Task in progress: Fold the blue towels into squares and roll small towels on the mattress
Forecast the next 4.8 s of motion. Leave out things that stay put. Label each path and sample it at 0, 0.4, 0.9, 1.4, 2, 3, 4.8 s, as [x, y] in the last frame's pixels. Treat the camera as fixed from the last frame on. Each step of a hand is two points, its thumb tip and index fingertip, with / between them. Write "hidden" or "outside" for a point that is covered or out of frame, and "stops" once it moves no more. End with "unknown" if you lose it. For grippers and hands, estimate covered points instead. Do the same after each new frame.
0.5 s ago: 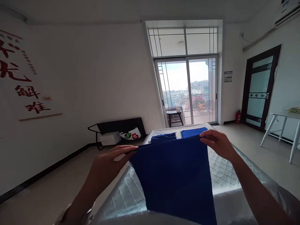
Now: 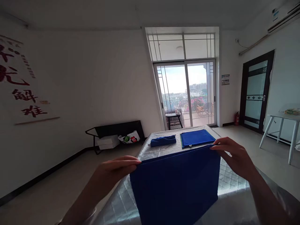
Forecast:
blue square towel: [177, 186] [178, 194] [169, 203] [186, 206] [201, 201] [182, 174] [181, 179]
left hand: [137, 167]/[139, 164] [139, 171]/[141, 166] [133, 174]/[136, 167] [139, 183]/[143, 185] [163, 178]/[168, 182] [156, 194]/[157, 199] [179, 159]/[178, 154]
right hand: [217, 150]/[210, 150] [215, 154]/[209, 150] [213, 165]/[205, 162] [227, 167]/[215, 165] [232, 158]/[222, 154] [160, 163]/[157, 162] [189, 156]/[191, 151]

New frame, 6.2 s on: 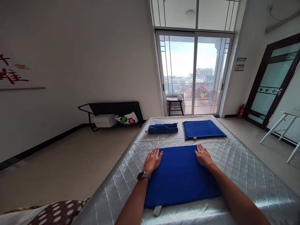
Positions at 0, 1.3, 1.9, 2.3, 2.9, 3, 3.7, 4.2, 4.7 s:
blue square towel: [181, 173] [182, 173] [182, 167] stops
left hand: [161, 153]/[159, 148] [156, 151]/[157, 150] [159, 144]/[159, 145] [158, 144]/[159, 144] [177, 145]/[179, 143] [190, 147]/[190, 144] [170, 149]/[166, 144] [172, 147]/[169, 142] unknown
right hand: [195, 150]/[197, 144] [200, 143]/[200, 144] [201, 141]/[199, 140] [200, 141]/[198, 140] [194, 145]/[195, 140] [194, 145]/[194, 140] [195, 145]/[196, 140] [193, 148]/[196, 142] [194, 148]/[196, 142]

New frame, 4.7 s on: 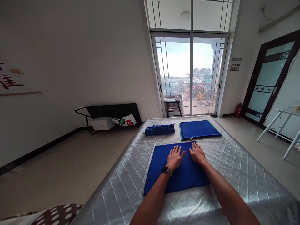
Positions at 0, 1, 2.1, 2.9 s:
right hand: [189, 148]/[192, 142] [193, 163]/[195, 154] [194, 173]/[197, 162] [195, 173]/[197, 162]

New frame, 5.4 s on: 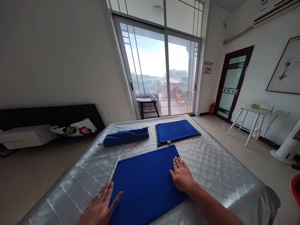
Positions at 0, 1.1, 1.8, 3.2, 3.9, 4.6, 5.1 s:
left hand: [113, 202]/[118, 188] [131, 198]/[134, 177] [150, 162]/[147, 155] [170, 167]/[169, 155] [133, 181]/[125, 173] [157, 176]/[152, 165] [145, 191]/[143, 179]
right hand: [169, 169]/[172, 158] [166, 154]/[169, 146] [167, 154]/[169, 146] [170, 160]/[172, 151] [171, 165]/[174, 155] [173, 176]/[175, 163] [173, 176]/[175, 163]

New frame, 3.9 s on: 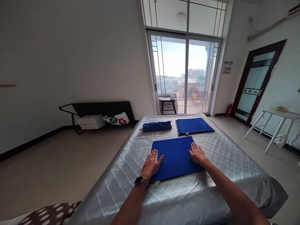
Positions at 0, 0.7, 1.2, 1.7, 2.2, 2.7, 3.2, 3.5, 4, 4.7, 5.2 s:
left hand: [162, 155]/[156, 150] [178, 155]/[174, 148] [170, 163]/[168, 156] [153, 172]/[150, 163] [174, 168]/[173, 158] [177, 167]/[175, 159] [158, 176]/[153, 165] [158, 175]/[153, 165] [179, 162]/[175, 153] [160, 157]/[154, 151] [159, 158]/[153, 153]
right hand: [189, 150]/[191, 144] [190, 157]/[191, 150] [190, 157]/[192, 149] [192, 162]/[193, 154] [192, 168]/[193, 158] [192, 168]/[192, 159] [192, 164]/[194, 155] [189, 153]/[190, 147] [189, 154]/[191, 147] [189, 155]/[191, 148] [185, 140]/[187, 136]

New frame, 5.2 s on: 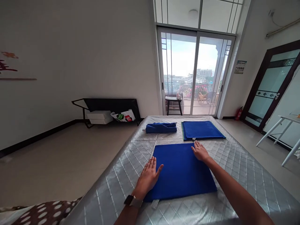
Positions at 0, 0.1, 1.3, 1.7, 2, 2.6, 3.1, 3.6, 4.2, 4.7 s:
left hand: [162, 167]/[155, 158] [161, 167]/[155, 159] [165, 151]/[160, 146] [164, 150]/[158, 145] [164, 150]/[158, 145] [182, 151]/[178, 144] [169, 156]/[165, 149] [166, 155]/[159, 150] [164, 151]/[159, 146] [185, 167]/[183, 158]
right hand: [192, 147]/[194, 142] [192, 147]/[194, 142] [192, 148]/[194, 142] [193, 147]/[194, 142] [192, 150]/[194, 145] [192, 153]/[194, 146] [192, 152]/[194, 146] [193, 154]/[196, 148] [194, 163]/[197, 154] [194, 163]/[197, 154]

